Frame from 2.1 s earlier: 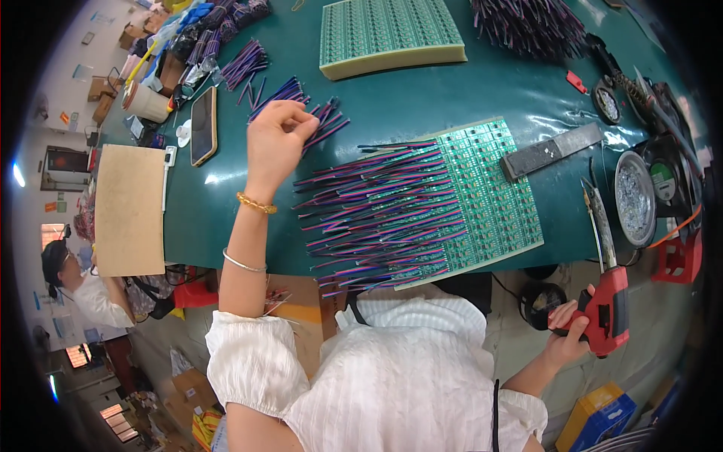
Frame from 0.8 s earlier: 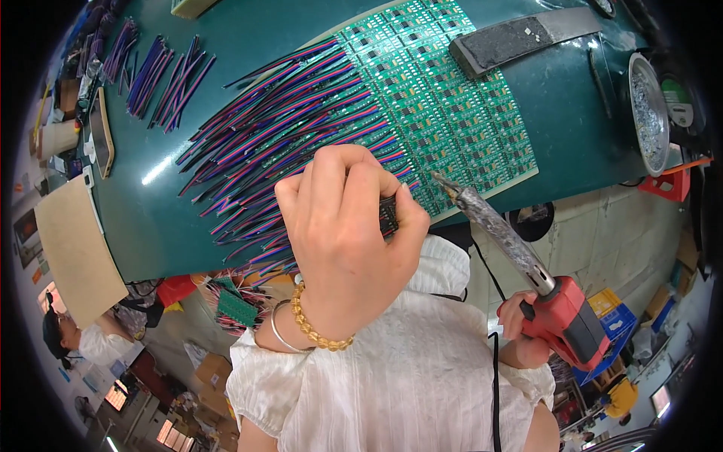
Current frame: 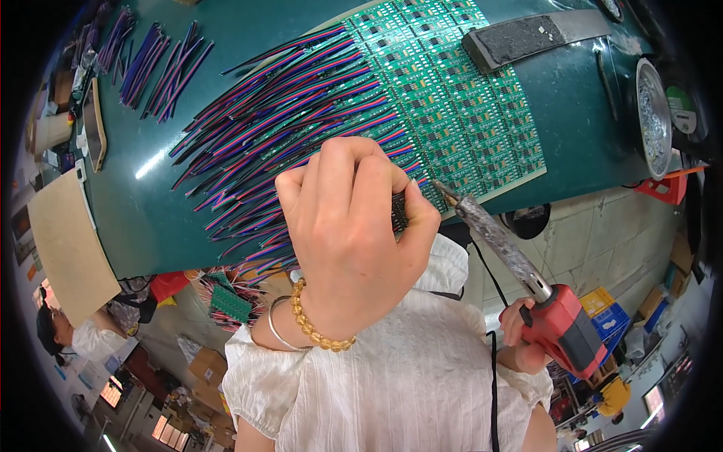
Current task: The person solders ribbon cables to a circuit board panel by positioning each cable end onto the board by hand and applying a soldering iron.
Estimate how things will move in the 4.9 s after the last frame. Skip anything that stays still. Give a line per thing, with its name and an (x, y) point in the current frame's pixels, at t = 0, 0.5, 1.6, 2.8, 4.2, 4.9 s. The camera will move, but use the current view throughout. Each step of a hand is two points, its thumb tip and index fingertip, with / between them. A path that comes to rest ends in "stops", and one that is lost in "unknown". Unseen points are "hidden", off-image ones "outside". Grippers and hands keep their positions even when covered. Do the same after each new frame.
red soldering gun: (549, 305) (547, 306) (559, 304) (647, 188) (607, 281) (531, 315)
multicolored ribbon cable: (419, 181) (421, 181) (422, 184) (382, 192) stops
multicolored ribbon cable: hidden hidden hidden hidden (350, 225) (383, 210)
right hand: (521, 365)/(512, 330) (522, 368)/(513, 323) (530, 375)/(525, 322) (617, 278)/(584, 163) (569, 351)/(559, 256) (507, 355)/(489, 339)

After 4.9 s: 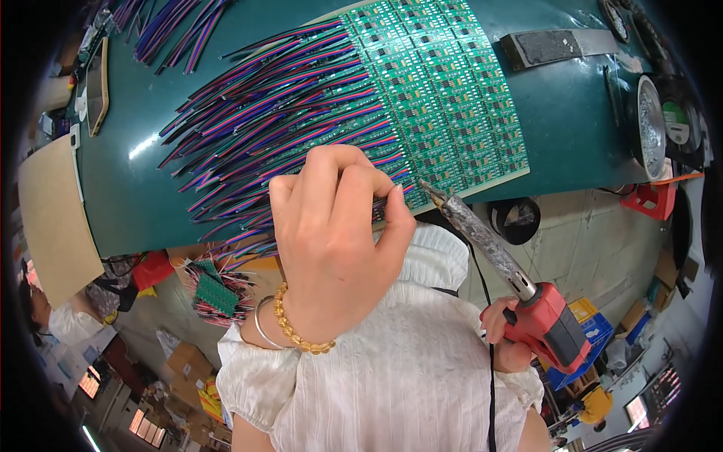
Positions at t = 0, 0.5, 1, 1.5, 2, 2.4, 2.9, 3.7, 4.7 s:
red soldering gun: (535, 305) (534, 306) (540, 309) (539, 312) (546, 312) (547, 312) (546, 311) (547, 306) (572, 276)
right hand: (515, 344)/(493, 331) (503, 346)/(495, 336) (514, 352)/(494, 341) (503, 371)/(508, 334) (514, 367)/(503, 330) (528, 343)/(514, 322) (521, 364)/(521, 343) (519, 362)/(509, 328) (549, 338)/(536, 254)

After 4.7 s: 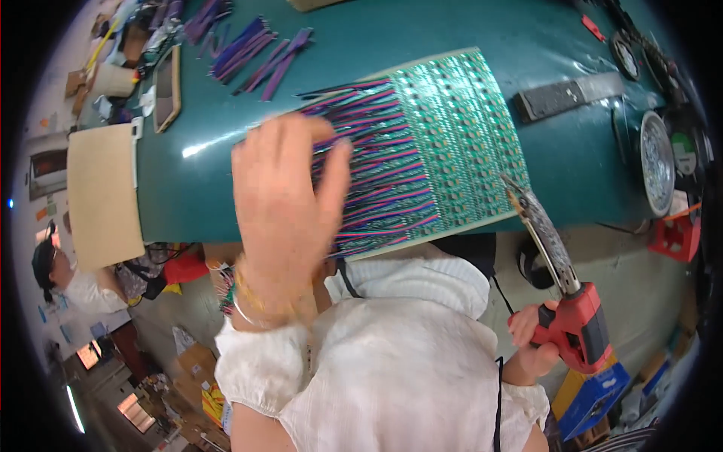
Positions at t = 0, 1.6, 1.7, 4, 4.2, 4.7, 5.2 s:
red soldering gun: (576, 305) (558, 341) (556, 344) (552, 345) (548, 342) (555, 339) (661, 238)
multicolored ribbon cable: hidden (431, 230) (441, 229) (442, 231) (440, 231) (434, 228) (408, 231)
left hand: (339, 149)/(327, 135) (418, 230)/(424, 228) (421, 230)/(427, 227) (425, 229)/(430, 223) (420, 233)/(424, 228) (419, 235)/(420, 229) (390, 236)/(384, 227)
right hand: (551, 361)/(546, 286) (530, 384)/(520, 344) (519, 380)/(513, 356) (531, 392)/(523, 358) (517, 386)/(520, 355) (521, 369)/(517, 361) (640, 269)/(641, 253)

